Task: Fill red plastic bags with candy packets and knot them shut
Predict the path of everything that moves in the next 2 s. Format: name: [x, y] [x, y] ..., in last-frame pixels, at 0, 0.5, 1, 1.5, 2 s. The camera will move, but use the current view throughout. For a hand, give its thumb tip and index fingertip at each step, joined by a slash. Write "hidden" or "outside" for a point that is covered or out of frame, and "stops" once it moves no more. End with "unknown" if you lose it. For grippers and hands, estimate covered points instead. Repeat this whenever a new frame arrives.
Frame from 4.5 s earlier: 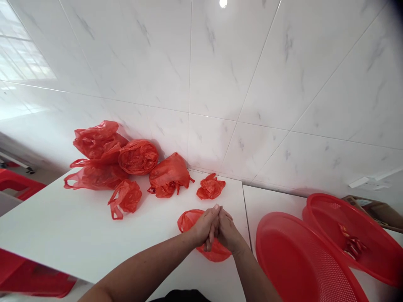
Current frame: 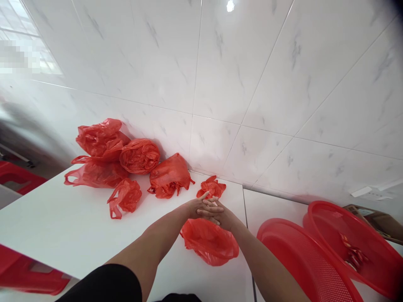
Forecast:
left hand: [204, 217]/[215, 217] [206, 217]/[213, 215] [203, 216]/[214, 219] [202, 216]/[217, 223] [203, 220]/[216, 225]

